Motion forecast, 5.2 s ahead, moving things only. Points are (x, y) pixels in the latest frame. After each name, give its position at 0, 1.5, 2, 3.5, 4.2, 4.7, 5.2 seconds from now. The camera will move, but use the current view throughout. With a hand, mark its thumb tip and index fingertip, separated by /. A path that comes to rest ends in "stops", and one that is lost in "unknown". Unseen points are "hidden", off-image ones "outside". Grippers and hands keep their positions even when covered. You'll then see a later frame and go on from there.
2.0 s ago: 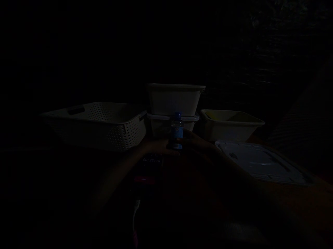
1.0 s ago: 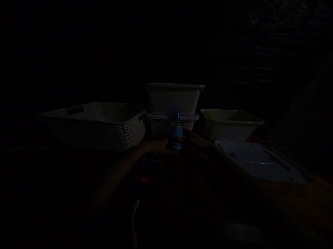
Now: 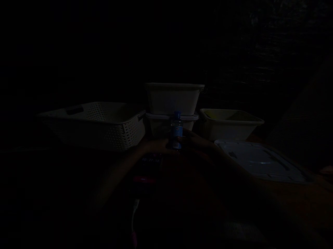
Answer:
left hand: (178, 154)/(176, 143) (177, 153)/(176, 144) (176, 157)/(174, 148) (176, 152)/(173, 147) (176, 151)/(173, 146) (175, 144)/(175, 145) (174, 145)/(176, 143)

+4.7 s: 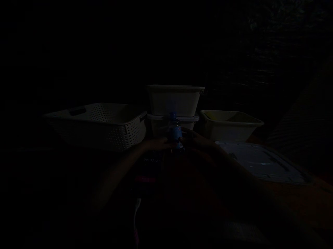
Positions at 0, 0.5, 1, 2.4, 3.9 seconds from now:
left hand: (176, 145)/(176, 146) (175, 146)/(177, 144) (174, 136)/(176, 132) (178, 143)/(176, 132) (176, 142)/(175, 134)
right hand: (181, 140)/(176, 130) (180, 140)/(176, 130) (180, 140)/(176, 129) (174, 148)/(173, 132) (178, 147)/(171, 135)

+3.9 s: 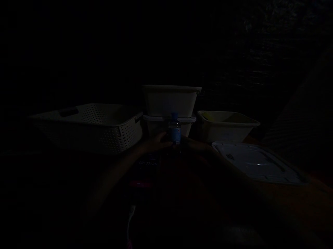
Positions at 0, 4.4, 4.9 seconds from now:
left hand: (173, 143)/(173, 136) (171, 150)/(171, 138) (172, 150)/(173, 138)
right hand: (175, 149)/(168, 137) (181, 150)/(174, 144) (181, 151)/(173, 143)

